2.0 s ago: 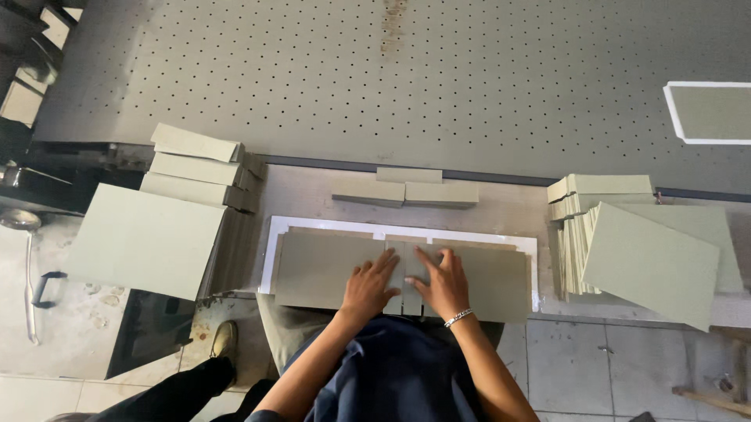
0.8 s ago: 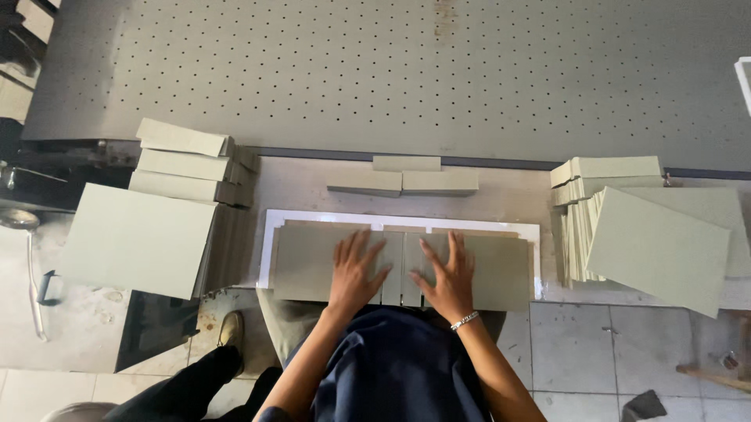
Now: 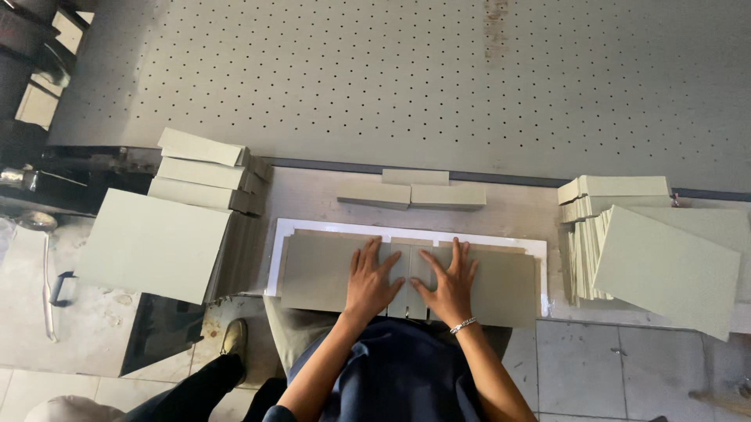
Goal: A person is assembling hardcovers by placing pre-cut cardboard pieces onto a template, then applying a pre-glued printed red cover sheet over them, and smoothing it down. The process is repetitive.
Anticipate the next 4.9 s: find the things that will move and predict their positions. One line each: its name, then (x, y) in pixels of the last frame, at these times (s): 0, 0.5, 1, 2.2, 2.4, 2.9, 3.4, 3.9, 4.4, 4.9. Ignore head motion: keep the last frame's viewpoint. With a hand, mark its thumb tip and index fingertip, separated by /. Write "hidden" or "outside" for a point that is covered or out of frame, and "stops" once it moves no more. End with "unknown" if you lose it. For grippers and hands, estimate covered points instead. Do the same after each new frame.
left hand: (403, 280)/(399, 254) (362, 277)/(344, 250) (344, 269)/(314, 242) (396, 269)/(394, 250) (400, 273)/(400, 254) (404, 276)/(406, 254) (401, 275)/(402, 251) (346, 263)/(332, 250) (344, 259)/(331, 249) (342, 258)/(326, 247)
right hand: (410, 281)/(421, 251) (441, 285)/(454, 258) (468, 279)/(500, 253) (446, 281)/(444, 259) (445, 282)/(444, 260) (416, 282)/(425, 251) (420, 279)/(430, 249) (455, 274)/(471, 261) (458, 264)/(470, 254) (310, 169)/(309, 152)

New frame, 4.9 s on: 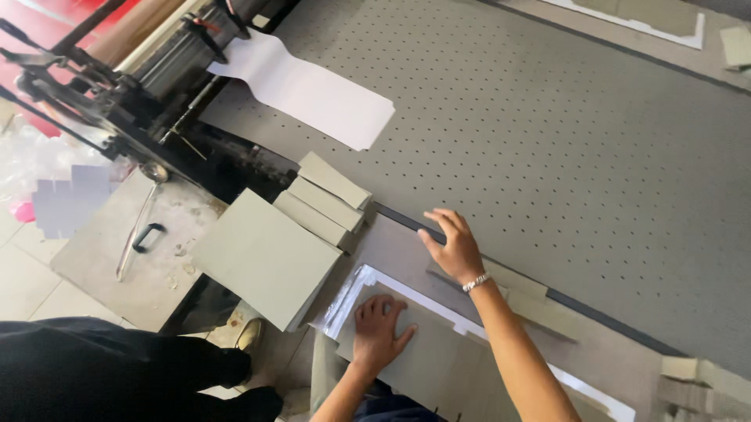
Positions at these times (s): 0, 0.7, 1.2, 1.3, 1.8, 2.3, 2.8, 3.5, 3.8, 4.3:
red cover sheet with white back: (305, 91) (305, 91) (345, 130) (365, 150) outside outside outside outside (472, 407) (499, 404)
left hand: (415, 326)/(403, 307) (413, 325)/(403, 308) (415, 323)/(403, 303) (409, 310)/(404, 298) (431, 216)/(441, 208) (576, 336)/(594, 335) outside (328, 325)/(315, 299) (329, 316)/(330, 304) (356, 321)/(361, 300)
right hand: (422, 232)/(426, 215) (376, 183)/(386, 143) (432, 188)/(430, 182) (456, 208)/(457, 202) outside outside outside outside outside outside

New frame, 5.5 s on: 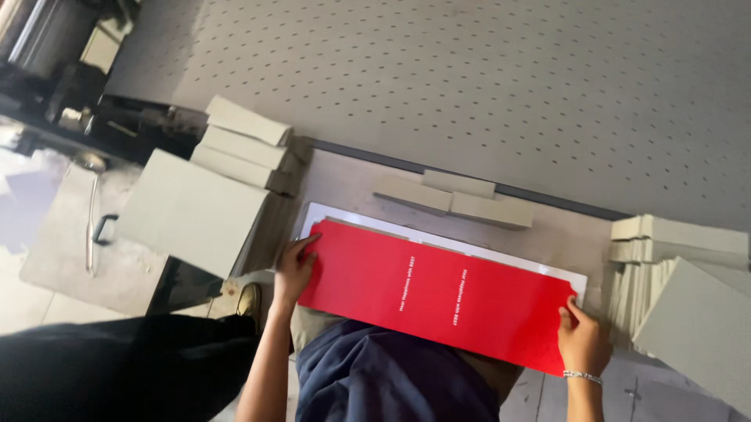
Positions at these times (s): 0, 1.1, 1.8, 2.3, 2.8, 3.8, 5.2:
red cover sheet with white back: (432, 293) (435, 288) (434, 284) (436, 281) (438, 284) (438, 284) (461, 176)
left hand: (312, 255)/(318, 235) (313, 247)/(320, 227) (318, 248)/(324, 226) (321, 245)/(326, 226) (369, 247)/(356, 216) (411, 318)/(441, 307) (319, 111)/(310, 114)
right hand: (562, 312)/(566, 301) (563, 308)/(568, 300) (420, 274)/(440, 248) (530, 280)/(560, 259) (527, 282)/(556, 261) (462, 324)/(441, 304) (621, 181)/(626, 178)

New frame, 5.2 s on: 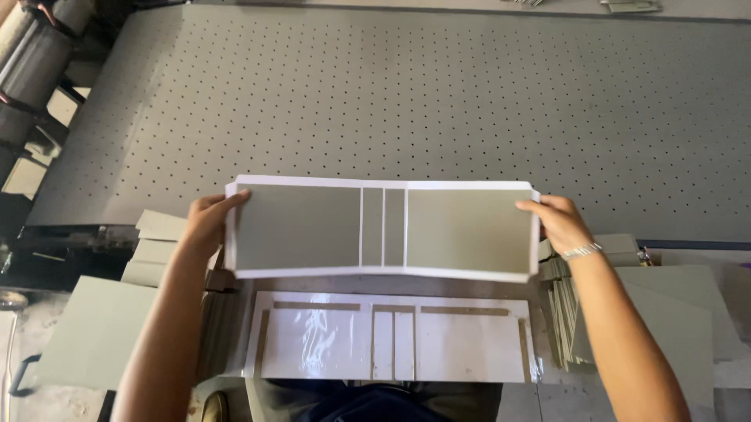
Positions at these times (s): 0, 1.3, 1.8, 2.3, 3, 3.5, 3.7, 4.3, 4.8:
large grey cardboard panel: (299, 227) (481, 176) stops
large grey cardboard panel: (468, 230) (599, 174) (599, 174) (599, 174) (599, 174) (599, 174) (599, 174) hidden hidden
narrow grey cardboard strip: (372, 227) (525, 171) stops
narrow grey cardboard strip: (394, 227) (549, 171) (549, 171) (549, 171) (549, 171) (549, 171) (549, 171) hidden hidden
red cover sheet with white back: (384, 227) (523, 171) stops
large grey cardboard panel: (669, 340) (669, 340) (612, 330) (473, 351) (467, 337) stops
large grey cardboard panel: (92, 332) (92, 332) (92, 332) (92, 332) (92, 332) (92, 332) (92, 332) (110, 362) (295, 341)
left hand: (249, 196)/(242, 201) (315, 349)/(302, 335) unknown
right hand: (516, 204)/(521, 201) (526, 337)/(550, 317) (609, 360)/(593, 339) (466, 383)/(454, 359) (466, 373)/(446, 348) (442, 364)/(444, 337) stops

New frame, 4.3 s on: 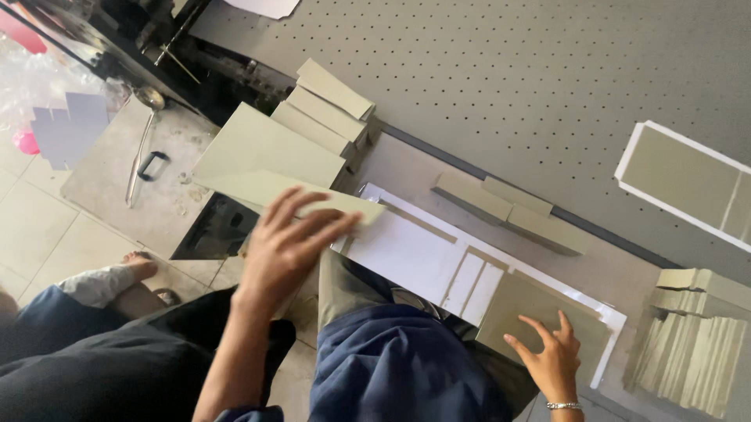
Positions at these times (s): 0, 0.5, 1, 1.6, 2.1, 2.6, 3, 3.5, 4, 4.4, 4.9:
large grey cardboard panel: (287, 197) (394, 253) (401, 249) (396, 253) (409, 251) stops
narrow grey cardboard strip: (474, 197) (474, 197) (474, 197) (474, 197) (473, 196) (466, 235) (459, 279) (455, 282) (455, 284) (450, 289) (450, 289)
narrow grey cardboard strip: (547, 229) (547, 229) (547, 229) (547, 229) (533, 219) (505, 270) (478, 289) (474, 292) (474, 294) (471, 300) (471, 300)
left hand: (340, 238)/(361, 219) (414, 308)/(427, 302) (425, 311)/(434, 299) (448, 269)/(445, 246) (451, 185)/(464, 181) (453, 259)/(467, 227) (461, 306)/(471, 277) (455, 291)/(471, 270) (457, 284)/(470, 268) (417, 244)/(401, 213) (413, 248)/(394, 212)
right hand: (507, 340)/(520, 320) (506, 338)/(519, 318) (507, 335)/(519, 319) (512, 307)/(525, 295) (544, 241)/(546, 215) (497, 291)/(517, 271) (464, 308)/(480, 292) (474, 294)/(489, 273) (479, 292)/(495, 265) (550, 299)/(566, 291) (548, 175)/(559, 147)

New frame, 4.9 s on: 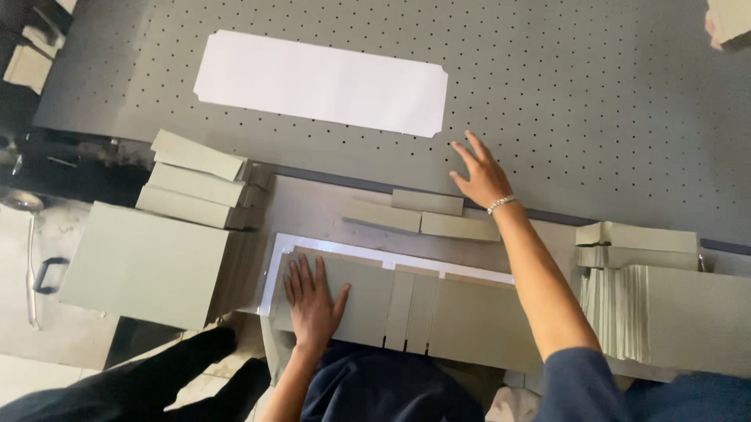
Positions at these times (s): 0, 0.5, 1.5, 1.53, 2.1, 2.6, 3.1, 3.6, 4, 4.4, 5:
red cover sheet with white back: (322, 83) (353, 97) (665, 209) (681, 209) (426, 308) (396, 330) (398, 324) (402, 323) (409, 317) stops
left hand: (348, 288)/(318, 259) (346, 288)/(318, 261) (448, 164)/(471, 183) (443, 170)/(461, 185) (276, 263)/(271, 259) (263, 296)/(268, 281) (265, 292)/(269, 273) (272, 288)/(274, 271) (281, 275)/(283, 263) (286, 273)/(292, 254) (285, 273)/(291, 254)
right hand: (454, 174)/(455, 145) (467, 146)/(458, 116) outside outside (582, 312)/(600, 306) (529, 320)/(536, 308) (533, 313)/(541, 304) stops

